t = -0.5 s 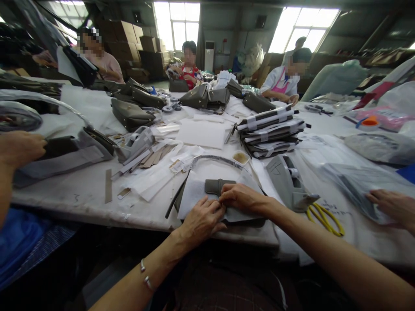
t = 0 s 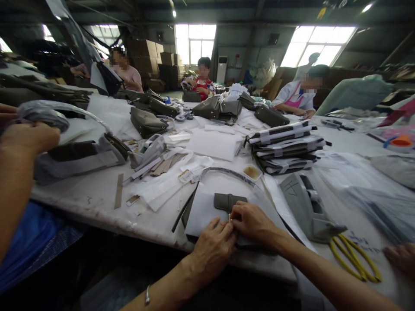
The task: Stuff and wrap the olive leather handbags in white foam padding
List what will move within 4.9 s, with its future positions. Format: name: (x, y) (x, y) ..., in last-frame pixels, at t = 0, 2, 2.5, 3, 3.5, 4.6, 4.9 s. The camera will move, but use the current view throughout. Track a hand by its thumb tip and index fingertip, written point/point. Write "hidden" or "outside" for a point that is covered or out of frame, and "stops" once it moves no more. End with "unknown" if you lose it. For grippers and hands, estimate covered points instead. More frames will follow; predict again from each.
olive leather handbag with foam cover: (227, 214) (228, 201) (228, 201) (228, 201) (232, 222) (228, 212) (229, 214)
rectangular white foam pad: (219, 129) (219, 129) (215, 130) (213, 133) (213, 137) (224, 217) (225, 217)
right hand: (236, 220)/(232, 222) (227, 131)/(225, 126) (224, 134)/(223, 134) (222, 138)/(221, 134) (229, 148)/(222, 136) (247, 230)/(230, 214) (245, 232)/(232, 218)

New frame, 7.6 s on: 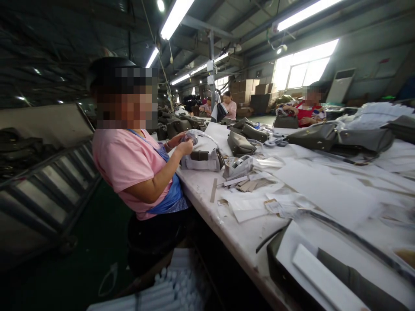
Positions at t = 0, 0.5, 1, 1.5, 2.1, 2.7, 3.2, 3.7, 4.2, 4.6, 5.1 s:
olive leather handbag with foam cover: (337, 281) (356, 306) (372, 307) (365, 302) (375, 309) (376, 309) outside outside (381, 304) (367, 293) (375, 281)
rectangular white foam pad: hidden (350, 298) (350, 288) (345, 284) (351, 289) (356, 296) (356, 308) (355, 301) (353, 280) (345, 275) (351, 284)
white foam tube: hidden (174, 267) (316, 307) (309, 296) (303, 284) hidden hidden hidden hidden hidden hidden

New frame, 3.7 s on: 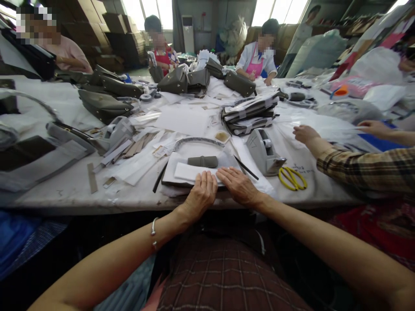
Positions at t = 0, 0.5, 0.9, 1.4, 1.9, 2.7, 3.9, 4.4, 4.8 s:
olive leather handbag with foam cover: (201, 173) (198, 167) (196, 172) (197, 171) (193, 169) (196, 171) (190, 167) stops
rectangular white foam pad: (201, 175) (196, 166) (194, 166) (196, 169) (191, 163) (195, 168) (180, 160) (176, 159) (177, 158)
long thin white foam strip: hidden hidden hidden (244, 160) (247, 163) (250, 198) (210, 154) (197, 171) (203, 171)
left hand: (211, 188)/(214, 177) (203, 180)/(210, 168) (207, 176)/(210, 170) (205, 181)/(214, 174) (201, 176)/(210, 167) (205, 180)/(214, 172) (190, 173)/(198, 161) (179, 172)/(189, 160) (183, 172)/(192, 162)
right hand: (227, 183)/(217, 175) (218, 175)/(210, 167) (216, 179)/(212, 171) (218, 142)/(221, 138) (253, 169)/(258, 169) (251, 212)/(255, 219) (232, 128)/(232, 129) (209, 148)/(205, 142) (216, 147)/(214, 152)

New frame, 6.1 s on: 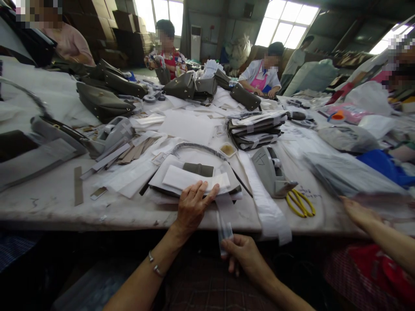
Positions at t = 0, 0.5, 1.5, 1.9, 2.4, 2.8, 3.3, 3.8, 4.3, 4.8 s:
long thin white foam strip: (224, 219) (226, 219) (222, 194) (223, 212) (223, 213) (224, 220) (226, 197) (222, 185) (223, 187) (224, 188)
left hand: (207, 196)/(218, 186) (207, 200)/(218, 191) (216, 203)/(222, 193) (218, 201)/(224, 195) (219, 201)/(226, 192) (221, 198)/(225, 191) (219, 204)/(225, 199) (223, 202)/(223, 195) (224, 202)/(224, 197) (224, 205)/(223, 199)
right hand: (220, 239)/(223, 251) (235, 213)/(234, 215) (221, 198)/(222, 199) (233, 229)/(226, 221) (230, 234)/(219, 234) (232, 246)/(219, 248) (228, 196)/(223, 196) (218, 186)/(218, 185) (219, 179)/(218, 182) (218, 181)/(218, 181)

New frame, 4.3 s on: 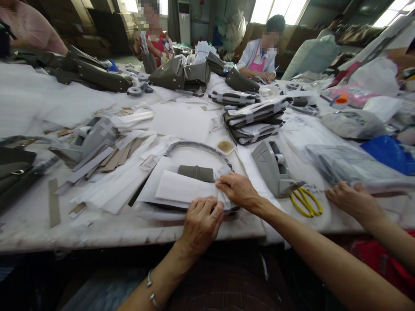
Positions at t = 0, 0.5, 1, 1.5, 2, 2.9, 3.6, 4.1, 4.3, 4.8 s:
piece of clear tape: hidden hidden hidden hidden (294, 170) (223, 187) (219, 153) (225, 163) (216, 169) (219, 174)
right hand: (218, 182)/(217, 185) (216, 184)/(217, 184) (215, 181)/(218, 181) (304, 165)/(303, 167) (296, 166)/(295, 170) (228, 190)/(229, 191) (218, 155)/(217, 152) (224, 166)/(220, 161) (219, 170)/(215, 168) (219, 172)/(219, 173)

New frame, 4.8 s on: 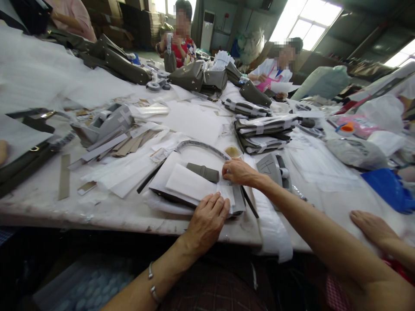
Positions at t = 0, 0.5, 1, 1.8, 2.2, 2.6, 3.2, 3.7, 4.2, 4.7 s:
olive leather handbag with foam cover: (198, 186) (198, 186) (198, 186) (198, 185) (198, 186) (198, 189) (197, 192) (212, 197) stops
rectangular white foam pad: (198, 186) (199, 186) (198, 186) (198, 186) (198, 186) (196, 186) (197, 190) (213, 201) stops
long thin white foam strip: (226, 189) (226, 189) (226, 190) (227, 188) (227, 192) (226, 191) (225, 189) (242, 197) stops
left hand: (225, 212)/(230, 201) (226, 212)/(231, 201) (225, 213)/(230, 201) (226, 213)/(231, 202) (225, 212)/(230, 202) (224, 213)/(230, 202) (180, 192)/(181, 180) (189, 211)/(192, 195) (183, 209)/(188, 207) (185, 221)/(195, 205)
right hand: (225, 176)/(223, 177) (232, 173)/(228, 176) (223, 174)/(223, 176) (223, 172)/(222, 174) (220, 188)/(217, 184) (219, 186)/(214, 176) (217, 210)/(209, 195) (198, 216)/(193, 194) (194, 215)/(193, 193) (192, 218)/(192, 197)

